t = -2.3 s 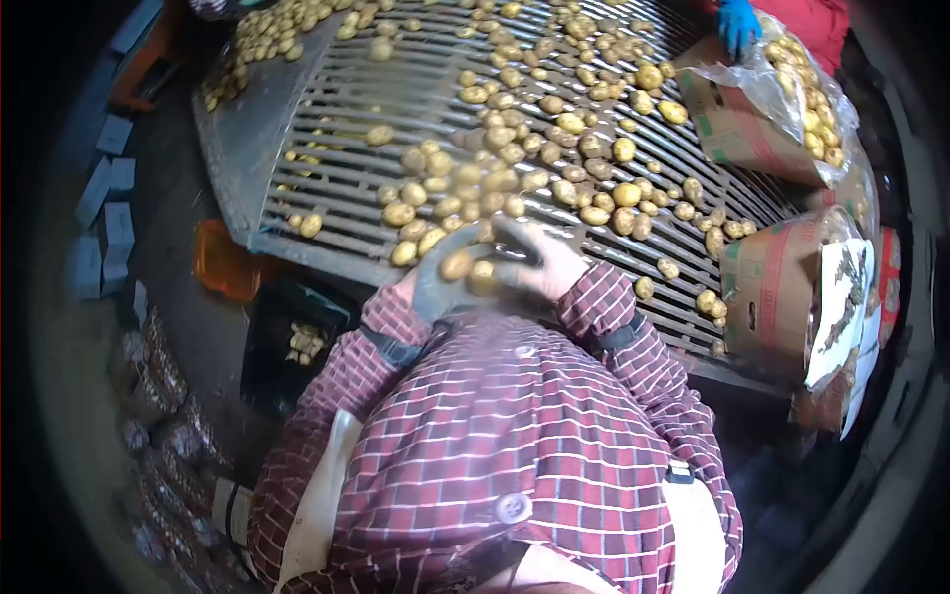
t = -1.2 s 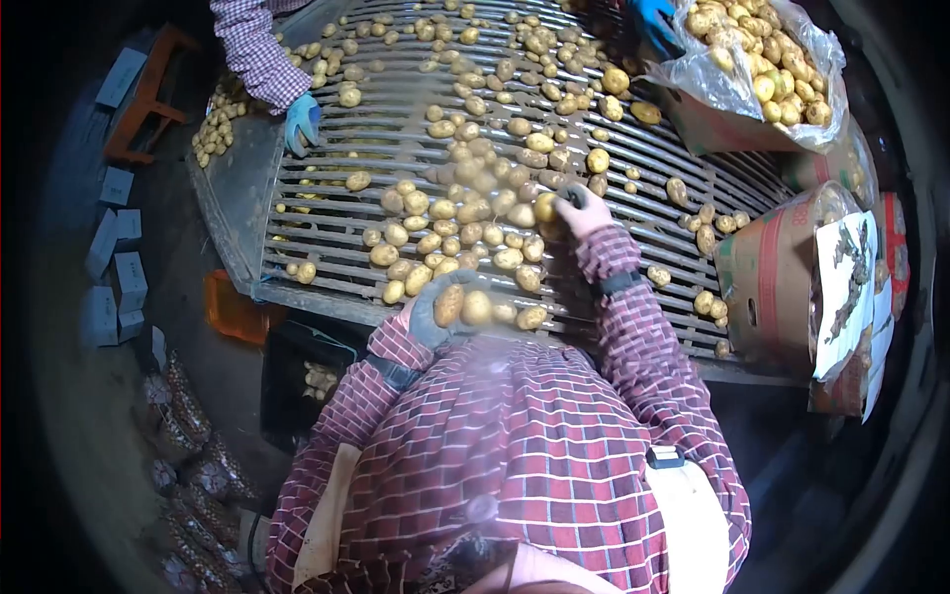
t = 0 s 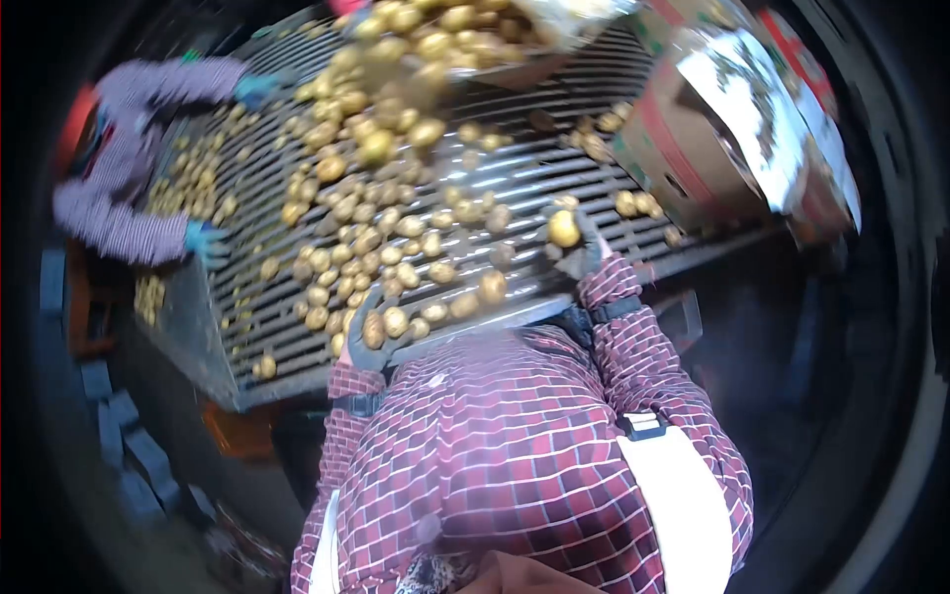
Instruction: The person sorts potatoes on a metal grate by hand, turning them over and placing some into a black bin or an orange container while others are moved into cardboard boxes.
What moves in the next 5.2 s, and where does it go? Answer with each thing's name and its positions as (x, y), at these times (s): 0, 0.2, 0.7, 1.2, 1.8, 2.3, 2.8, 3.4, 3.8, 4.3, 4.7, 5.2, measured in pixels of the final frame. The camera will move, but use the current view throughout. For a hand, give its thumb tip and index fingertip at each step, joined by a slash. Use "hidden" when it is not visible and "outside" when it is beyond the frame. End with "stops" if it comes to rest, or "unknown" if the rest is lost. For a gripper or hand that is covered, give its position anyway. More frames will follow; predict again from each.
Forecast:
pair of potatoes, one brown and one yellow: (384, 325) (388, 320) (383, 322) (377, 319) (354, 346) (327, 458) hidden hidden hidden hidden hidden hidden
round yellow potato: (564, 227) (667, 281) hidden hidden hidden hidden hidden hidden hidden hidden hidden hidden
round brown onion: (491, 285) (491, 285) (491, 285) (491, 285) (478, 289) (480, 291) (629, 283) hidden hidden hidden hidden hidden
clear plastic bag: (549, 22) (549, 22) (549, 22) (549, 22) (549, 22) (549, 22) (462, 78) (353, 179) (299, 249) (204, 109) (215, 6) outside
left hand: (409, 337)/(381, 291) (412, 331)/(392, 290) (383, 321)/(380, 293) (403, 326)/(377, 289) (323, 339)/(339, 313) (314, 455)/(307, 464) (317, 329)/(288, 315) (316, 269)/(292, 251) (345, 205)/(354, 200) (317, 102)/(317, 93) (338, 48)/(345, 31) (379, 160)/(383, 149)
right hand: (582, 211)/(548, 212) (687, 276)/(666, 265) (672, 237)/(672, 231) (584, 150)/(596, 130) (475, 311)/(475, 277) (481, 305)/(472, 276) (652, 269)/(621, 264) (640, 193)/(628, 195) (467, 97)/(447, 104) (498, 7)/(487, 13) (468, 56)/(482, 33) outside

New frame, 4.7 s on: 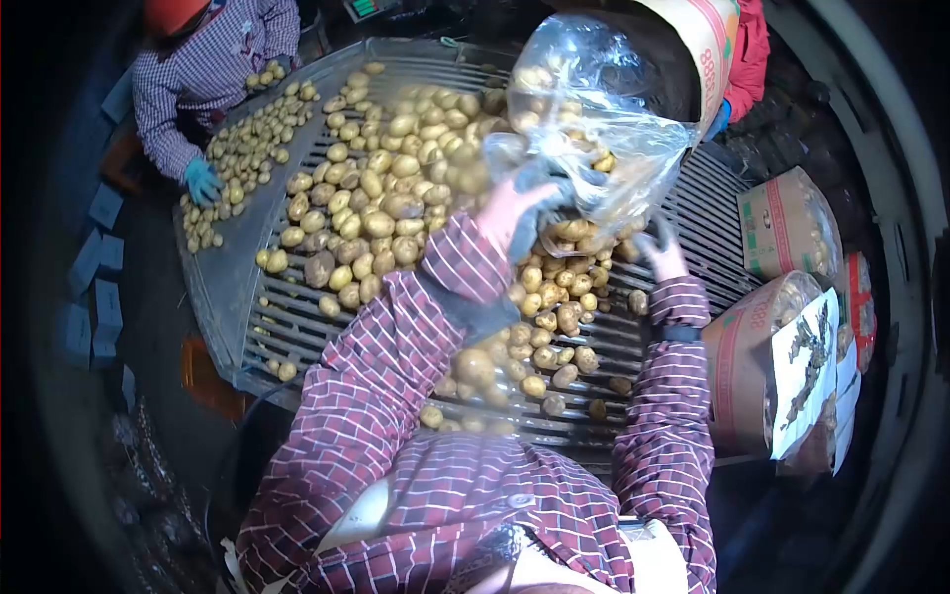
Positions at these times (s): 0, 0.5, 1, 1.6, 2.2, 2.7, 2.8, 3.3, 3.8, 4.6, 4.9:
clear plastic bag: (594, 141) (759, 173) (761, 299) (713, 426) stops
large yellow potato: hidden hidden hidden hidden (472, 317) (591, 370) (588, 375) (544, 403) (574, 425) (543, 456) (557, 458)
small tan potato: hidden hidden hidden hidden hidden hidden hidden (543, 383) (574, 400) (546, 432) (576, 436)
yellow potato: hidden hidden hidden hidden hidden hidden hidden hidden hidden (470, 279) (567, 443)
left hand: (566, 188)/(575, 168) (524, 300)/(527, 285) (456, 351)/(458, 333) (378, 406)/(374, 385) (374, 396)/(364, 378) (458, 354)/(457, 338) (504, 353)/(505, 323) (542, 389)/(553, 368) (450, 355)/(453, 325) (469, 289)/(466, 265) (548, 460)/(568, 440)
right hand: (632, 236)/(649, 213) (775, 230)/(771, 229) (785, 294)/(785, 292) (606, 428)/(611, 421) (464, 352)/(470, 324) (620, 354)/(587, 351) (621, 358)/(585, 355) (553, 372)/(527, 364) (589, 401)/(570, 383) (562, 433)/(541, 421) (595, 441)/(570, 419)

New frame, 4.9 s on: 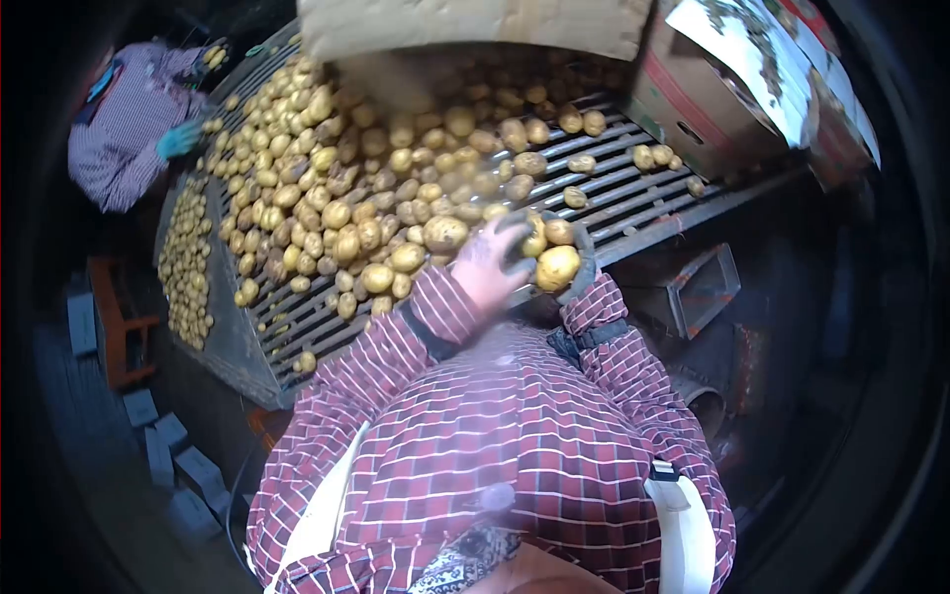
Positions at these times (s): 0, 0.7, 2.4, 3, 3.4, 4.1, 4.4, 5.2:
large spotted potato: (445, 233) (444, 233) (380, 313) (281, 434) hidden hidden hidden hidden
pair of round yellow potatoes: hidden hidden hidden hidden (363, 290) (260, 400) (252, 435) hidden
dirty brown potato: hidden hidden hidden hidden (273, 269) (273, 269) (273, 269) (257, 293)
left hand: (526, 265)/(530, 231) (457, 246)/(450, 213) (341, 310)/(370, 290) (275, 446)/(280, 433) (348, 312)/(343, 290) (243, 414)/(250, 388) (252, 423)/(251, 435) (271, 302)/(239, 282)
right hand: (579, 224)/(542, 221) (703, 221)/(703, 211) (709, 204)/(718, 198) (469, 236)/(465, 225) (404, 282)/(388, 251) (337, 251)/(331, 233) (345, 238)/(337, 223) (275, 286)/(282, 258)

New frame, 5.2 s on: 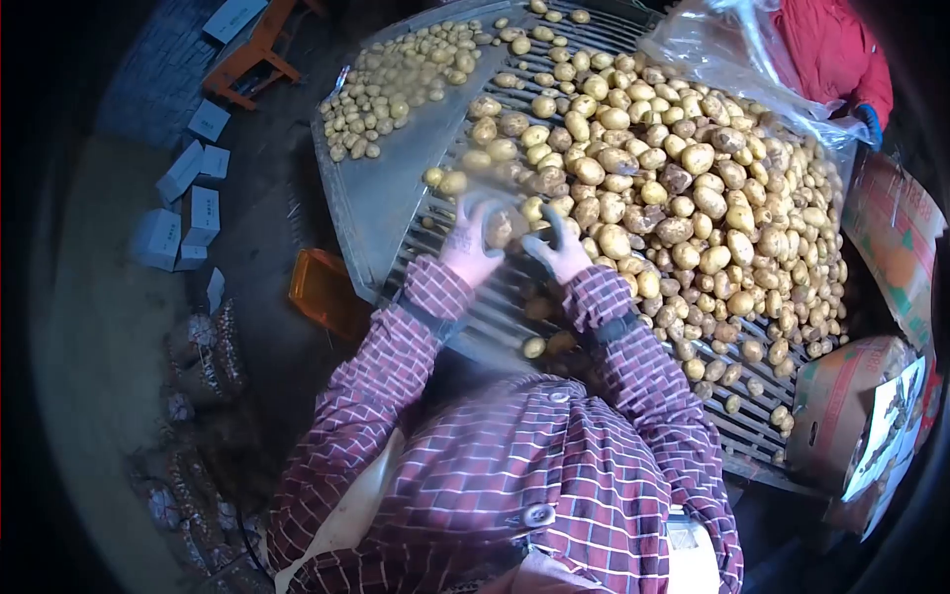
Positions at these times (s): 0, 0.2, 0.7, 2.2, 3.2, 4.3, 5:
dirty brown potato: (500, 229) (481, 230) (453, 258) (483, 259) (476, 263) (416, 256) (721, 497)
left hand: (503, 251)/(497, 202) (465, 232)/(468, 220) (436, 236)/(455, 243) (455, 239)/(463, 237) (459, 249)/(488, 262) (425, 279)/(422, 245) (556, 307)/(568, 277)
right hand: (523, 244)/(540, 218) (477, 243)/(494, 214) (462, 244)/(469, 217) (490, 240)/(489, 235) (468, 275)/(482, 243) (513, 269)/(514, 248) (736, 503)/(738, 485)

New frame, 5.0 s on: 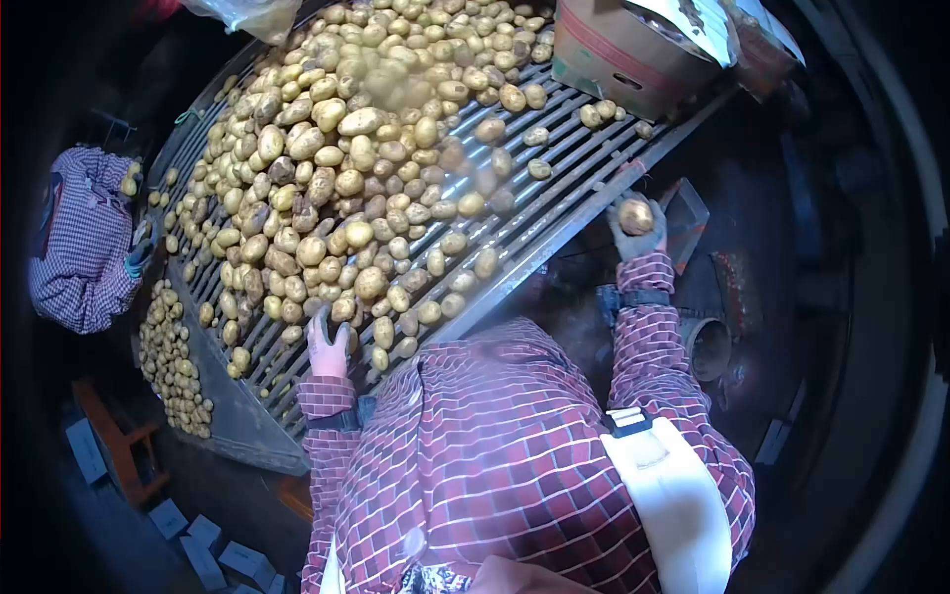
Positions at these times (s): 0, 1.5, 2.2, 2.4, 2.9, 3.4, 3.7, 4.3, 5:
pair of large tan potatoes: hidden (287, 243) (388, 326) (383, 350) (315, 480) hidden hidden hidden hidden
oblong potato: hidden (252, 214) (308, 354) (307, 396) (371, 514) hidden hidden hidden hidden
small brown potato: hidden hidden hidden hidden hidden (386, 359) (624, 232) hidden hidden
left hand: (346, 329)/(325, 307) (266, 220)/(243, 206) (324, 353)/(298, 349) (320, 393)/(298, 390) (371, 525)/(363, 514) (340, 400)/(327, 391) (371, 351)/(352, 342) (366, 357)/(339, 355) (359, 361)/(342, 361)
right hand: (651, 203)/(631, 193) (304, 260)/(296, 256) (381, 328)/(368, 315) (361, 346)/(362, 357) (294, 470)/(309, 471) (391, 361)/(361, 356) (626, 215)/(612, 207) (629, 104)/(615, 97) (355, 157)/(333, 137)

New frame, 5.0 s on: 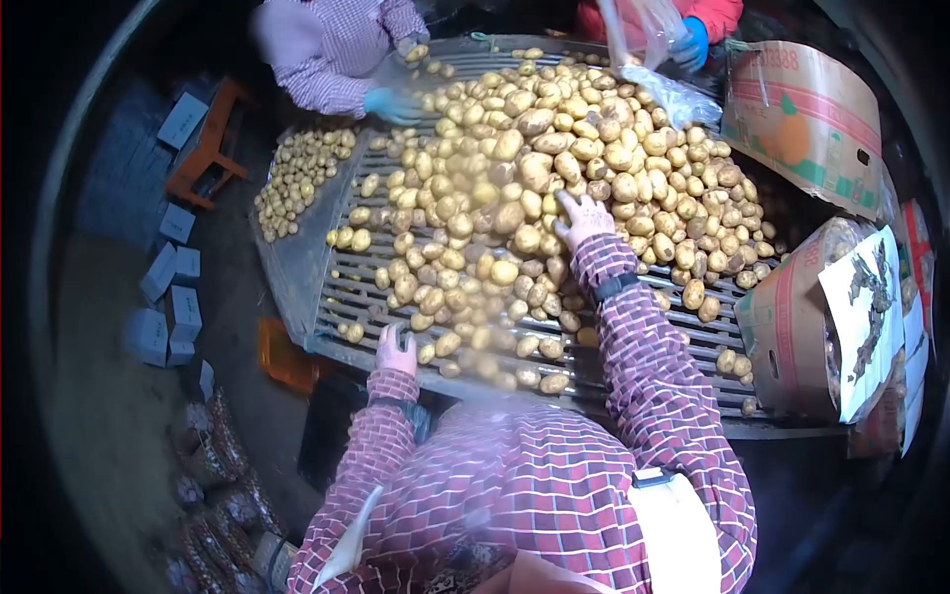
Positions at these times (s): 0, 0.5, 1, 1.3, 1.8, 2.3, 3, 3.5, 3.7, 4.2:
handful of three potatoes: hidden hidden hidden hidden (615, 191) (438, 368) (294, 374) (291, 389) (292, 384) hidden
left hand: (410, 338)/(401, 324) (410, 338)/(404, 327) (421, 308)/(416, 294) (600, 183)/(608, 165) (619, 200)/(614, 174) (451, 379)/(444, 331) (276, 377)/(289, 359) (273, 402)/(289, 376) (274, 400)/(287, 376) (280, 284)/(275, 281)
right hand: (559, 224)/(561, 194) (606, 217)/(616, 192) (598, 238)/(605, 218) (596, 236)/(602, 211) (602, 231)/(613, 200) (442, 364)/(430, 345) (396, 349)/(400, 330) (424, 341)/(426, 333) stops

